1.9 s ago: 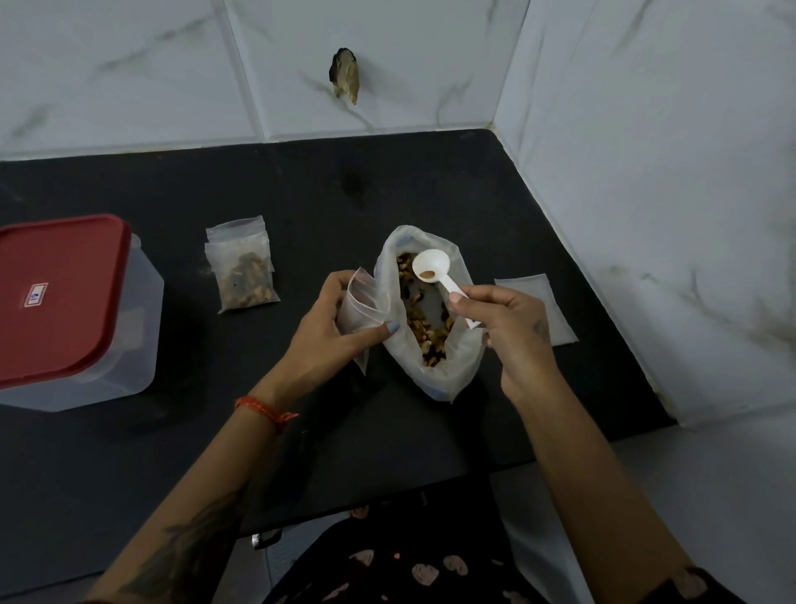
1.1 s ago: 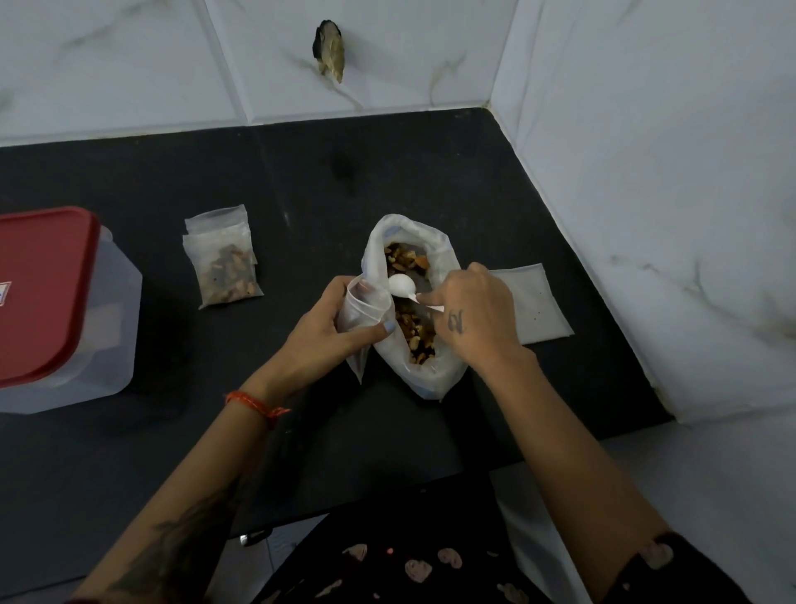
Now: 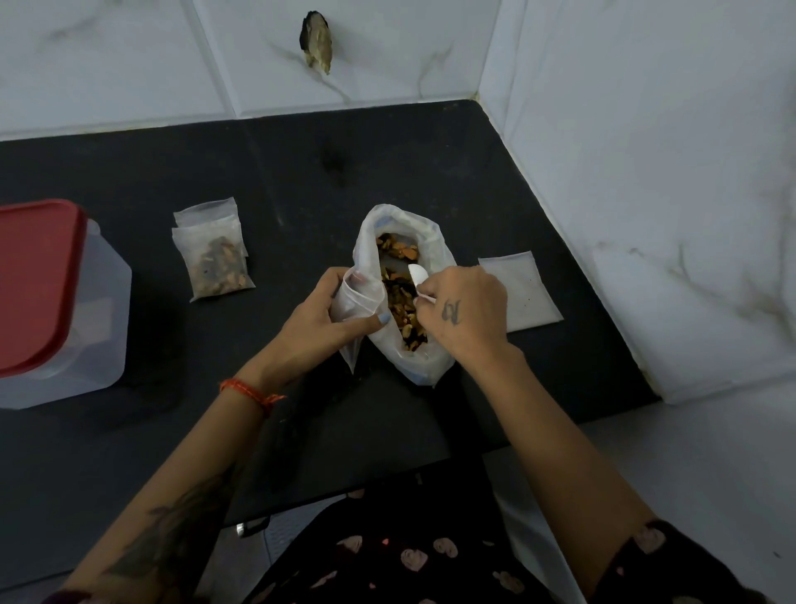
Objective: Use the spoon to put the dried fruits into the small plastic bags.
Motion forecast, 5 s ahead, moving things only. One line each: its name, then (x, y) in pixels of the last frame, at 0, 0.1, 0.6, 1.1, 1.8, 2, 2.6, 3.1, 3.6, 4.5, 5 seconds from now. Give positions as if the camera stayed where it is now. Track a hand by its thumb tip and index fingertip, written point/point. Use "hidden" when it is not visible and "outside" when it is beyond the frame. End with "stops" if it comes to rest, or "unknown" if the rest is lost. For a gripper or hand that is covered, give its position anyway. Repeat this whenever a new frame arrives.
white plastic measuring spoon: (420, 281) (422, 280) (419, 281) (412, 282) (418, 280) (412, 283) (407, 286) (409, 296) (406, 296) (406, 299) (411, 300)
right hand: (417, 285)/(417, 274) (424, 281)/(424, 269) (421, 290)/(421, 277) (423, 289)/(413, 274) (426, 284)/(424, 274) (417, 291)/(416, 281) (420, 284)/(420, 290) (409, 301)/(414, 300) (411, 291)/(411, 298) (405, 306)/(403, 308) (412, 307)/(407, 303)

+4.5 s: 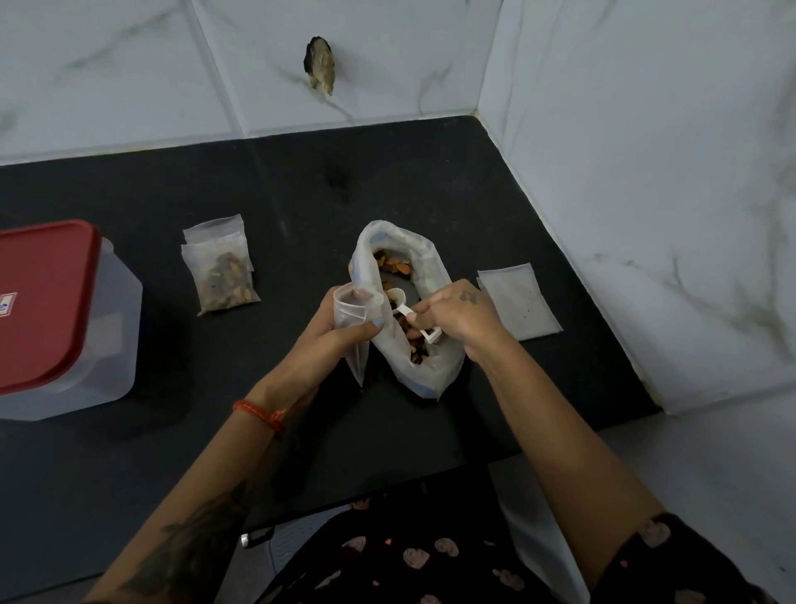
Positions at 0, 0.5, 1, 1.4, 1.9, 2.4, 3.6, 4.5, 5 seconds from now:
white plastic measuring spoon: (407, 311) (411, 312) (407, 312) (411, 303) (418, 297) (439, 299) (429, 323) (368, 275) (338, 275)
small clear zip bag: (357, 325) (355, 328) (366, 331) (362, 328) (360, 329) (359, 327) (362, 335) (331, 303) (320, 296)
left hand: (382, 319)/(372, 281) (383, 323)/(371, 281) (392, 328)/(387, 290) (387, 324)/(382, 287) (388, 326)/(381, 285) (386, 324)/(376, 282) (394, 330)/(381, 293) (366, 305)/(351, 252) (353, 299)/(333, 250)
right hand: (406, 318)/(404, 320) (413, 319)/(408, 315) (405, 317)/(402, 312) (415, 313)/(410, 306) (422, 307)/(417, 301) (446, 307)/(442, 303) (439, 331)/(431, 328) (380, 295)/(371, 283) (370, 276)/(371, 274)

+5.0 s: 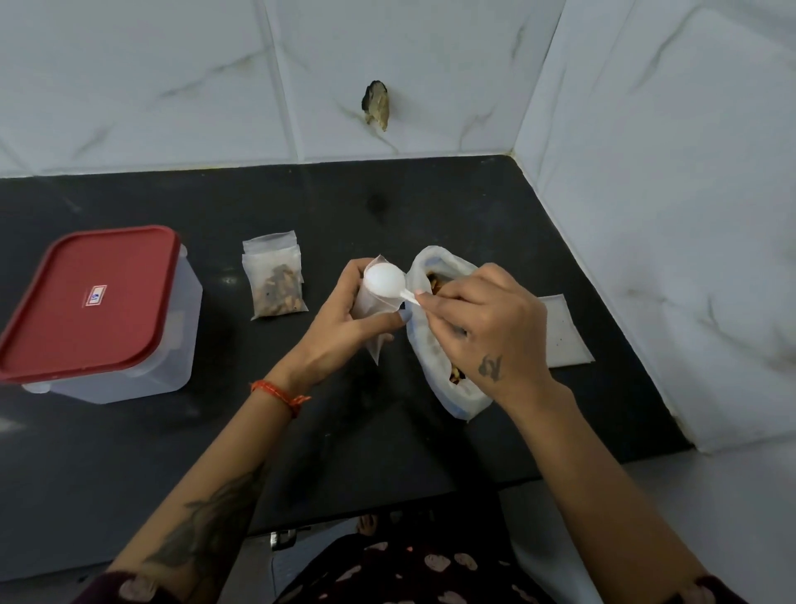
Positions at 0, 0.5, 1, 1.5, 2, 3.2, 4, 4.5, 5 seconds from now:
white plastic measuring spoon: (398, 289) (416, 277) (454, 322) hidden hidden hidden (466, 328) stops
small clear zip bag: (377, 308) (381, 306) (384, 310) (378, 297) (373, 290) (342, 296) (326, 306) (285, 311) (279, 304)
left hand: (407, 312)/(393, 267) (420, 314)/(401, 263) (422, 327)/(401, 276) (417, 324)/(388, 261) (384, 296)/(364, 258) (331, 250)/(335, 259) (300, 274)/(311, 279) (254, 306)/(251, 285) (255, 293)/(251, 276)
right hand: (427, 292)/(427, 290) (432, 297)/(430, 278) (459, 326)/(467, 317) (379, 300)/(390, 294) (388, 273)/(386, 247) (335, 256)/(339, 260) (340, 264)/(333, 268) (300, 292)/(304, 278) (294, 281)/(300, 274)

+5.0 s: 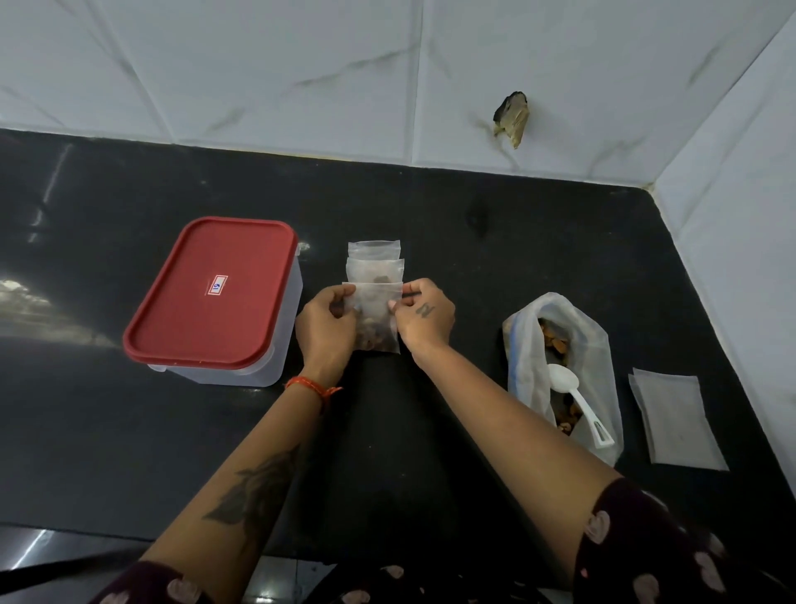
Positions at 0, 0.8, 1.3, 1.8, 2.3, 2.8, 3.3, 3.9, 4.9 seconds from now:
small clear zip bag: (678, 420) (678, 420) (678, 420) (687, 414) (701, 416) (624, 344) (538, 332) (526, 341) (507, 368)
left hand: (354, 304)/(353, 285) (457, 285)/(439, 249) (693, 377)/(698, 339) (690, 430)/(674, 378) (716, 418)/(682, 371) (670, 348)/(597, 285) (568, 356)/(534, 274) (560, 377)/(544, 297) (546, 399)/(529, 337)
right hand: (393, 298)/(400, 291) (465, 280)/(470, 259) (720, 374)/(735, 357) (684, 431)/(710, 423) (727, 415)/(731, 420) (614, 371)/(626, 347) (574, 307)/(575, 301) (548, 343)/(527, 336) (593, 410)/(606, 397)

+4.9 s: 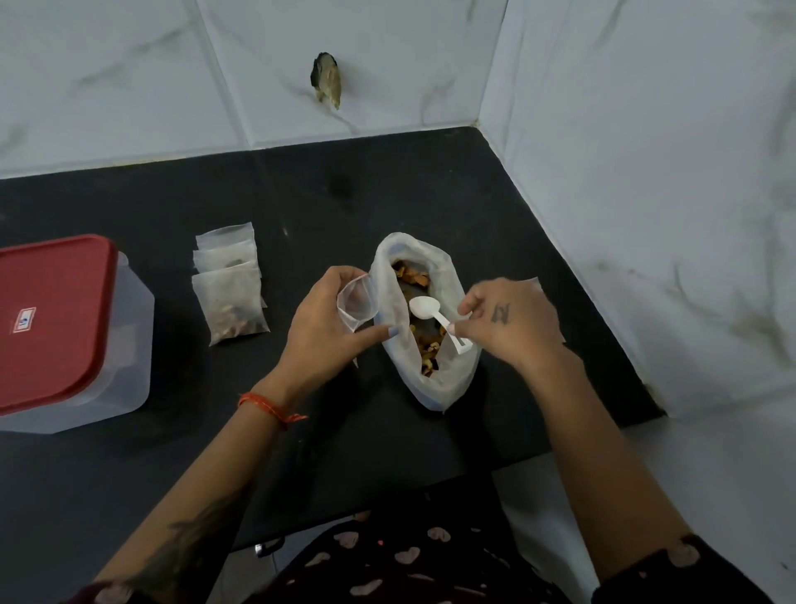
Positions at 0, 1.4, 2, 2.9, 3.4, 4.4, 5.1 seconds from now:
white plastic measuring spoon: (439, 320) (426, 314) (407, 325) (410, 320) (411, 321) (386, 301) (365, 304)
small clear zip bag: (357, 309) (360, 330) (366, 327) (367, 329) (367, 327) (351, 315) (347, 313)
left hand: (398, 325)/(370, 275) (375, 320)/(350, 294) (387, 321)/(361, 291) (388, 324)/(366, 292) (389, 320)/(366, 287) (397, 318)/(357, 277) (388, 315)/(359, 275)
right hand: (446, 322)/(457, 309) (433, 325)/(431, 317) (410, 336)/(407, 328) (418, 320)/(412, 326) (417, 320)/(412, 327) (401, 310)/(393, 305) (407, 304)/(402, 308)

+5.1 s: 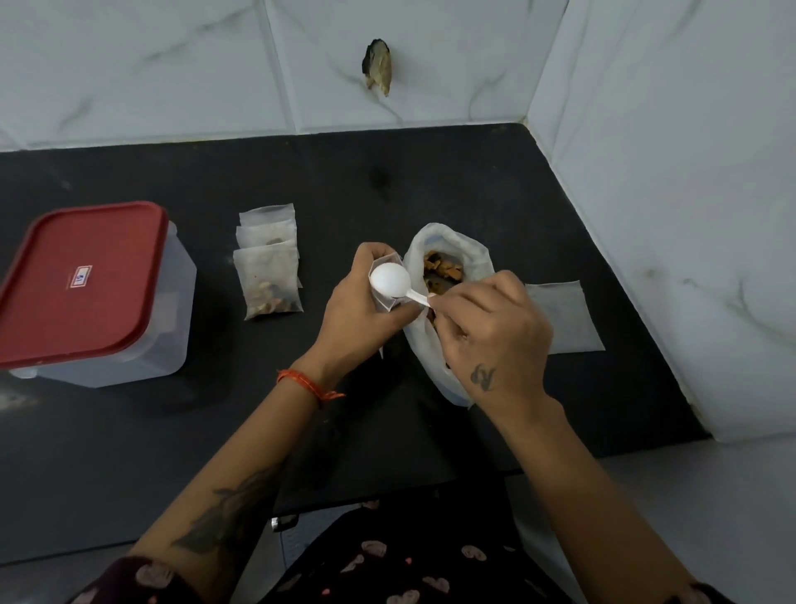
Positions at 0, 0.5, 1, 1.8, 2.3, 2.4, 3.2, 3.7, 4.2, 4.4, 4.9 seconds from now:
white plastic measuring spoon: (404, 289) (448, 270) (464, 289) (446, 303) (459, 316) (458, 319) (454, 328) (460, 330) (467, 323) (469, 315) (417, 281)
small clear zip bag: (386, 296) (383, 288) (384, 302) (386, 317) (388, 322) (389, 323) (393, 327) (401, 326) (396, 320) (391, 318) (376, 292)
left hand: (426, 303)/(400, 260) (429, 300)/(398, 253) (428, 308)/(393, 263) (411, 318)/(396, 281) (416, 316)/(396, 288) (416, 317)/(395, 288) (420, 316)/(395, 291) (430, 313)/(406, 288) (427, 311)/(402, 284) (428, 308)/(396, 280) (421, 294)/(392, 258)
right hand: (447, 293)/(441, 296) (447, 290)/(452, 287) (468, 299)/(472, 300) (460, 305)/(456, 298) (471, 322)/(469, 322) (468, 322)/(467, 322) (465, 329)/(465, 331) (460, 340)/(460, 339) (476, 331)/(470, 331) (477, 324)/(474, 323) (424, 291)/(420, 290)

